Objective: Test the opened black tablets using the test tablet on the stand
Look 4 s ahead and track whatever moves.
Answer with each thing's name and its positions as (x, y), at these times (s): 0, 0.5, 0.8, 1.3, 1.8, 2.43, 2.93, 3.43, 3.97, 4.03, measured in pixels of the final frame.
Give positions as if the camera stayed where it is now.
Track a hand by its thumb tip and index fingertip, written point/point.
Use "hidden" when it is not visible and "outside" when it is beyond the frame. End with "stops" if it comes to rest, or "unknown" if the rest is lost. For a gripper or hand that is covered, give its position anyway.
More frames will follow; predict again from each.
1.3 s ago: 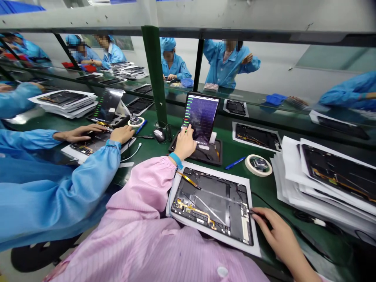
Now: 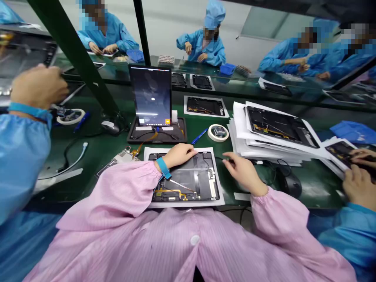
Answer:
black computer mouse: (289, 183) (289, 183) (289, 183) (289, 183) (289, 183) (282, 175) (280, 176) (277, 178) (274, 179) (274, 179)
black USB adapter cable: (223, 159) (234, 158) (221, 173) (219, 173) (216, 172) (224, 184) (224, 184) (224, 184) (222, 170) (234, 170)
right hand: (222, 163)/(220, 156) (230, 161)/(225, 152) (219, 171)/(218, 172) (216, 170)/(217, 172) (213, 176)/(210, 166) (280, 176)/(287, 171) unknown

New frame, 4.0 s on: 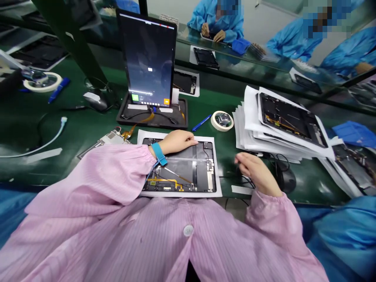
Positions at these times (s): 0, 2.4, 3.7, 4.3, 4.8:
blue marker pen: (201, 123) (201, 123) (234, 145) (231, 157) (231, 149)
orange flex ribbon cable: hidden hidden (149, 153) (157, 155) (156, 154)
black USB adapter cable: (237, 163) (228, 154) (228, 154) hidden hidden
left hand: (198, 142)/(190, 145) (200, 142)/(192, 144) (139, 96)/(132, 89) (162, 160)/(158, 154) (158, 157)/(157, 158)
right hand: (234, 155)/(233, 163) (257, 166)/(267, 151) (221, 139)/(221, 135) (212, 152)/(215, 155) (213, 145)/(215, 147)

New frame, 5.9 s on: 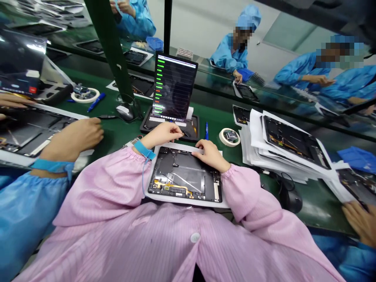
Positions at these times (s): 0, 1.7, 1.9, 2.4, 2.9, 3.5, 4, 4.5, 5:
opened black tablet on white sheet: (186, 175) (196, 96) stops
opened black tablet on white sheet: (242, 115) (235, 113) (234, 111) (231, 101) (203, 157) (188, 170) stops
orange flex ribbon cable: (178, 136) (180, 126) (180, 126) (178, 126) (163, 118) (171, 155) (173, 158) stops
left hand: (183, 136)/(182, 137) (179, 124)/(179, 125) (179, 124)/(180, 124) (179, 124)/(180, 125) (167, 112)/(168, 113) (176, 154)/(177, 155) (173, 159)/(175, 161) (176, 160)/(175, 161) (177, 159)/(176, 160)
right hand: (194, 153)/(197, 150) (231, 121)/(236, 118) (230, 121)/(234, 118) (236, 100)/(236, 97) (214, 184)/(195, 167) (179, 160)/(180, 159) stops

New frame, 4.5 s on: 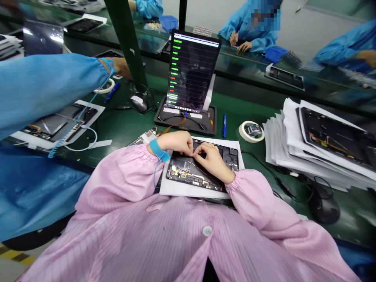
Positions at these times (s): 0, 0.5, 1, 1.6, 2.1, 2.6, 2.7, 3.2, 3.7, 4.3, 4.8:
opened black tablet on white sheet: (203, 167) (203, 167) (203, 167) (210, 167) (209, 168) (209, 171) stops
orange flex ribbon cable: (188, 154) (190, 155) (183, 148) hidden hidden hidden hidden hidden hidden hidden hidden
black charging cable: hidden hidden hidden hidden (264, 170) (254, 179) (254, 179) (253, 181) (259, 179) (256, 183) (254, 181)
left hand: (191, 155)/(190, 156) (192, 154)/(191, 155) (198, 106)/(198, 89) (220, 142)/(216, 143) (223, 147)/(218, 146) (225, 149)/(219, 148) (225, 149)/(219, 148) (227, 150)/(221, 149) stops
right hand: (194, 155)/(195, 156) (196, 153)/(197, 155) (197, 150)/(197, 153) (246, 165)/(243, 165) (260, 173)/(253, 169) (247, 178)/(242, 175) (246, 178)/(241, 176) (247, 184)/(241, 180) (252, 180)/(251, 175) (250, 183)/(245, 178) (247, 181)/(243, 178)

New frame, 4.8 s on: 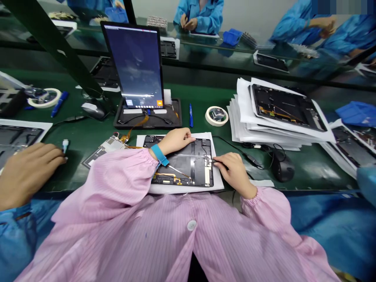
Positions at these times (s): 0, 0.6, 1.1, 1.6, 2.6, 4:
black USB adapter cable: (231, 145) (231, 145) (231, 145) (231, 145) (231, 145) (219, 162)
left hand: (196, 140)/(191, 141) (120, 102)/(123, 96) (130, 105)/(127, 100) (127, 85)/(122, 84) (140, 71)/(129, 59) (196, 138)/(189, 142)

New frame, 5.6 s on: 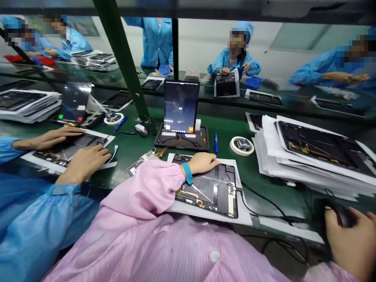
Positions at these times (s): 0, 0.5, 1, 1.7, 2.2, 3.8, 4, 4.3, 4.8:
black computer mouse: hidden hidden (327, 212) (327, 212) (327, 212) hidden (341, 222) stops
black USB adapter cable: (248, 206) (248, 206) (248, 206) (270, 190) (241, 186) (253, 181) (253, 181) (253, 181) hidden
left hand: (220, 163)/(212, 166) (220, 163)/(212, 166) (221, 164)/(213, 167) (221, 164)/(211, 167) (221, 164)/(211, 167) (222, 164)/(213, 166) (222, 164)/(213, 166) (221, 164)/(213, 166) (190, 123)/(191, 125)

